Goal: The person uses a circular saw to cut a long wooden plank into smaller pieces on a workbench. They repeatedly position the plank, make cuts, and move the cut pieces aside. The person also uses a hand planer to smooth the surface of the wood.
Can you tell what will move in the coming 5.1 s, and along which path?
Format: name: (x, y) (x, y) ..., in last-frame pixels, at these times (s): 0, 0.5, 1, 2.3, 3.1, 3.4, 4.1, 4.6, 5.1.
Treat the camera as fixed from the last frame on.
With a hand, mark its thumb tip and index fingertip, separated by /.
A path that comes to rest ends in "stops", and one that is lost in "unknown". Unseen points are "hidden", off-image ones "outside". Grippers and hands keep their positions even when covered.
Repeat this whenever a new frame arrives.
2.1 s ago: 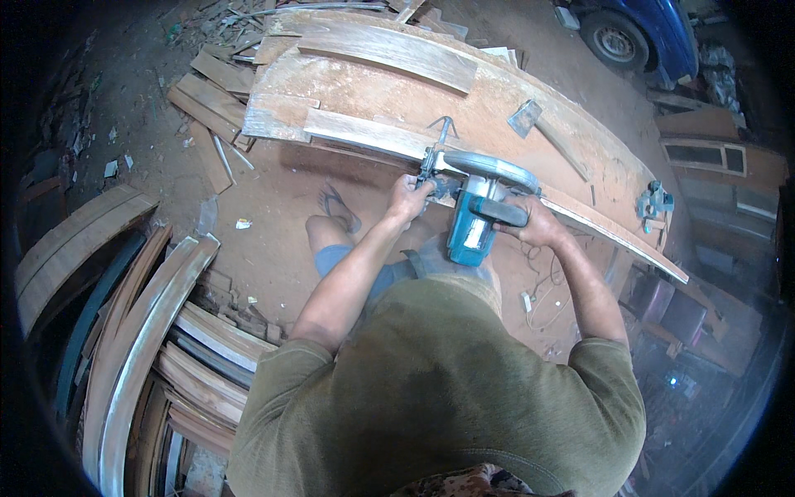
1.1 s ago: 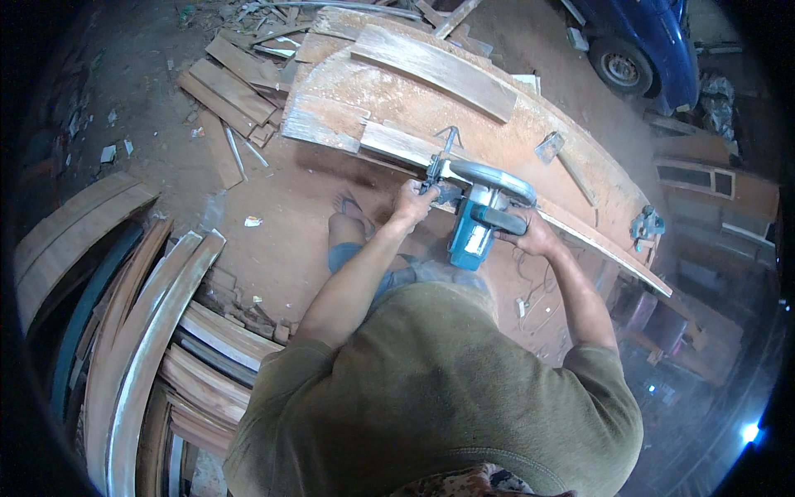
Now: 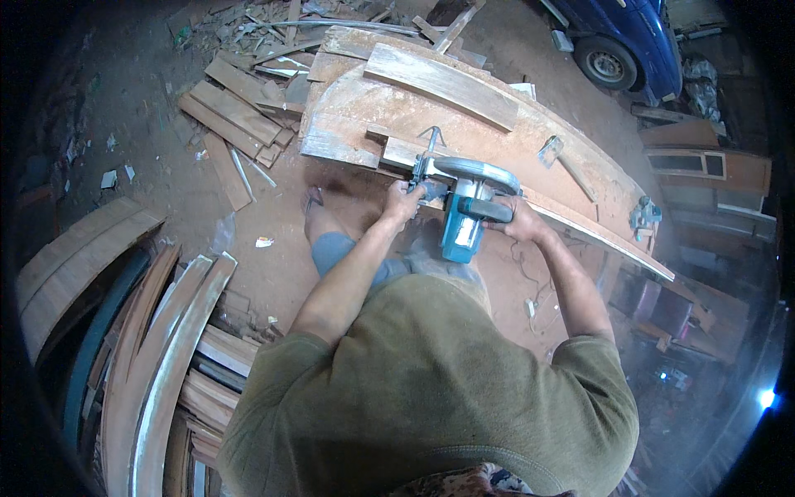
teal circular saw: (468, 205) (447, 200) (429, 193) (309, 179) (529, 373) (503, 391) (552, 362) (581, 351) (600, 356)
long cracked wooden plank: (540, 210) (540, 210) (540, 210) (540, 210) (540, 210) (548, 207) (581, 227) (597, 222) (607, 226)
left hand: (425, 188)/(420, 191) (404, 180)/(400, 186) (385, 175)/(380, 181) (262, 174)/(264, 177) (377, 200)/(367, 197) (491, 211)/(486, 192) (538, 206)/(539, 186) (568, 228)/(582, 195) (590, 232)/(606, 208)
right hand: (486, 228)/(494, 218) (464, 220)/(474, 209) (442, 213)/(450, 202) (319, 207)/(315, 179) (531, 383)/(539, 376) (500, 396)/(505, 393) (547, 368)/(550, 366) (580, 359)/(582, 356) (597, 362)/(599, 360)

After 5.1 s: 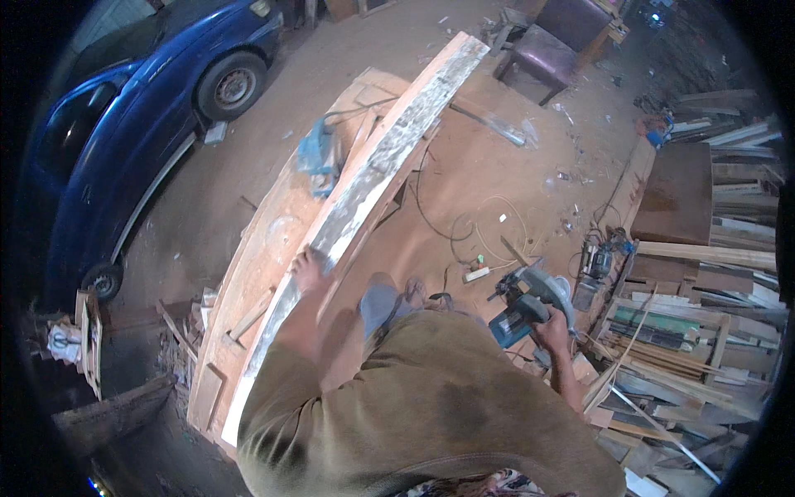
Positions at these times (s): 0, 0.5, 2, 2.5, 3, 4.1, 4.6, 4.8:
teal circular saw: (530, 307) (544, 289) (633, 280) (643, 273) (622, 284) (621, 280) (622, 285) (626, 288)
long cracked wooden plank: (360, 196) (438, 171) (646, 113) (701, 161) (737, 201) (749, 269) (739, 264) (741, 264)
left hand: (333, 277)/(305, 246) (390, 242)/(385, 248) (637, 125)/(629, 126) (707, 156)/(701, 156) (756, 197)/(752, 197) (763, 267)/(757, 267) (739, 267)/(730, 268) (730, 258)/(729, 261)
right hand: (534, 322)/(538, 310) (543, 303)/(549, 292) (630, 275)/(632, 284) (639, 264)/(639, 274) (621, 275)/(619, 285) (624, 270)/(618, 279) (624, 272)/(620, 283) (627, 276)/(624, 288)

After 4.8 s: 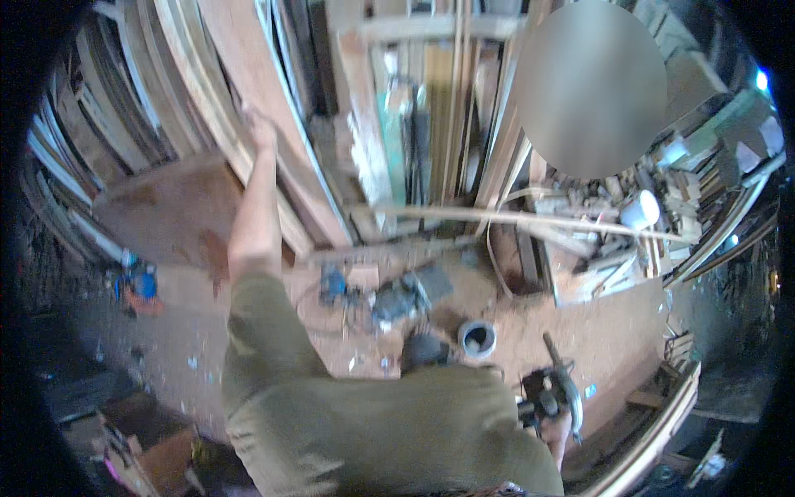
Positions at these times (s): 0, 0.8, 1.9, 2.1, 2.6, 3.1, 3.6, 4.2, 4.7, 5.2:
teal circular saw: (548, 398) (535, 400) outside outside outside outside (541, 490) (570, 438) (562, 413) (559, 399)
long cracked wooden plank: (263, 93) (249, 22) (543, 321) (543, 321) (543, 321) (543, 321) (543, 321) (325, 114) (299, 76) (336, 63)
left hand: (247, 113)/(249, 105) (309, 132)/(314, 134) (447, 375)/(435, 372) (479, 360)/(471, 359) (574, 372)/(566, 369) (551, 413)/(546, 407) (448, 347)/(440, 343) (285, 110)/(279, 123) (266, 67)/(268, 88) (295, 93)/(291, 105)
right hand: (543, 414)/(552, 401) (530, 413)/(535, 408) outside outside outside outside (536, 492)/(540, 487) (556, 438)/(561, 432) (557, 427)/(561, 424) (566, 407)/(573, 400)

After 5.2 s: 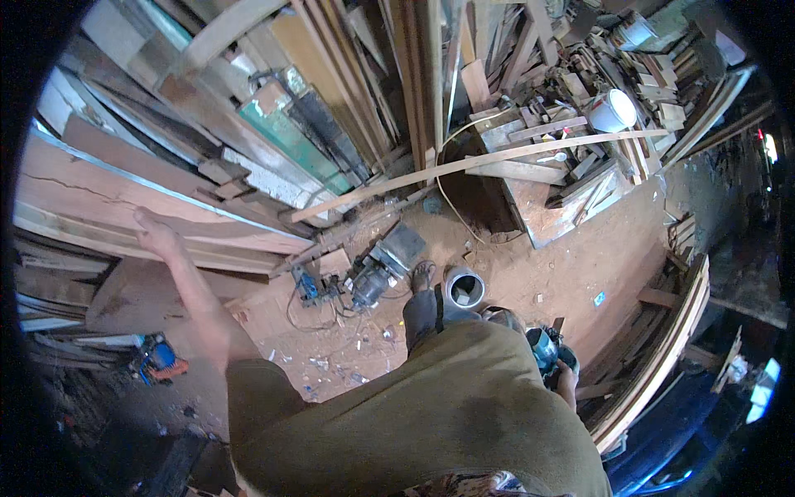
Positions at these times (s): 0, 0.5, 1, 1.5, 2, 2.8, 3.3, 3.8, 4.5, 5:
teal circular saw: (550, 354) (552, 345) (581, 356) (573, 350) (574, 338) (568, 345) (579, 379) (583, 433) (551, 452) (532, 496)
long cracked wooden plank: (124, 199) (77, 243) hidden hidden outside (567, 50) stops
right hand: (559, 362)/(566, 351) (554, 345)/(555, 344) (570, 352)/(575, 342) (556, 356)/(557, 355) (556, 345)/(559, 342) (548, 348)/(554, 347) (556, 379)/(552, 379) (564, 424)/(559, 428) (532, 465)/(534, 459) outside

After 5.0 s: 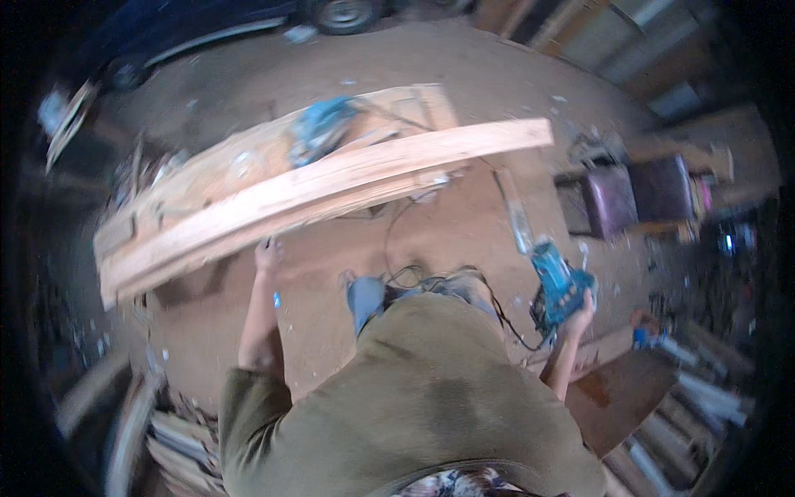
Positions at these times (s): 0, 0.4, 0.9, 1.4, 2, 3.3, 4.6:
teal circular saw: (562, 288) (559, 235) (522, 201) (511, 209) stops
long pale wooden plank: (304, 186) (371, 172) (397, 201) (399, 209) (385, 168) (304, 228) (605, 183)
left hand: (277, 234)/(280, 238) (358, 184)/(345, 188) (384, 162)/(367, 183) (383, 160)/(373, 167) (418, 179)/(399, 196) (344, 233)/(353, 222) (519, 209)/(457, 144)
right hand: (589, 291)/(581, 285) (577, 219)/(576, 217) (521, 204)/(523, 201) (516, 216)/(515, 215) (532, 127)/(523, 127) (485, 175)/(487, 173) (604, 185)/(586, 150)

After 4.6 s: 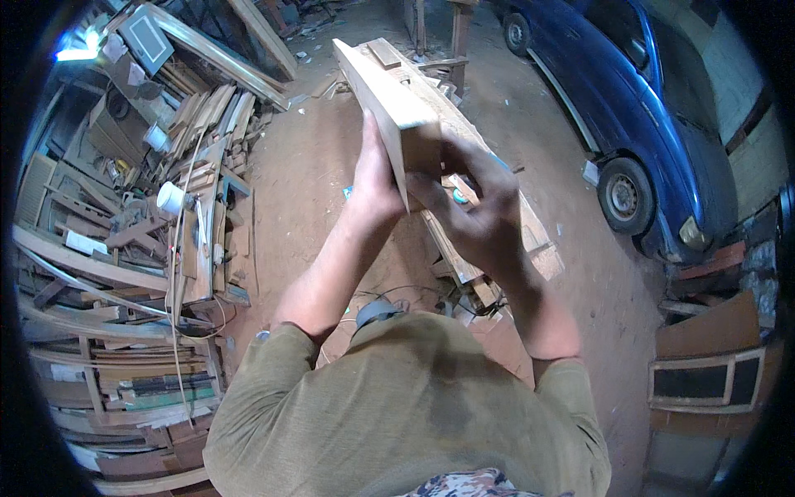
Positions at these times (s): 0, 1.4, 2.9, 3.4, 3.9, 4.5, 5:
long pale wooden plank: (383, 97) (378, 181) (397, 147) stops
steel try square: hidden (444, 160) (439, 133) stops
short dark marker tube: (400, 120) (400, 120) (390, 118) (422, 119) (401, 149) (347, 245) (285, 299)
thin dark marking rod: (440, 188) (440, 188) (454, 247) (457, 247) (442, 165) (396, 213) (319, 259)
left hand: (374, 113)/(420, 113) (398, 296)/(415, 312) (406, 129)/(403, 129) (426, 122)/(424, 124) (404, 138)/(407, 138) (348, 223)/(352, 210) (289, 290)/(294, 268)
right hand: (415, 182)/(431, 138) (457, 177)/(460, 164) (452, 230)/(455, 229) (453, 231)/(457, 229) (449, 146)/(453, 144) (380, 221)/(391, 206) (278, 292)/(278, 271)

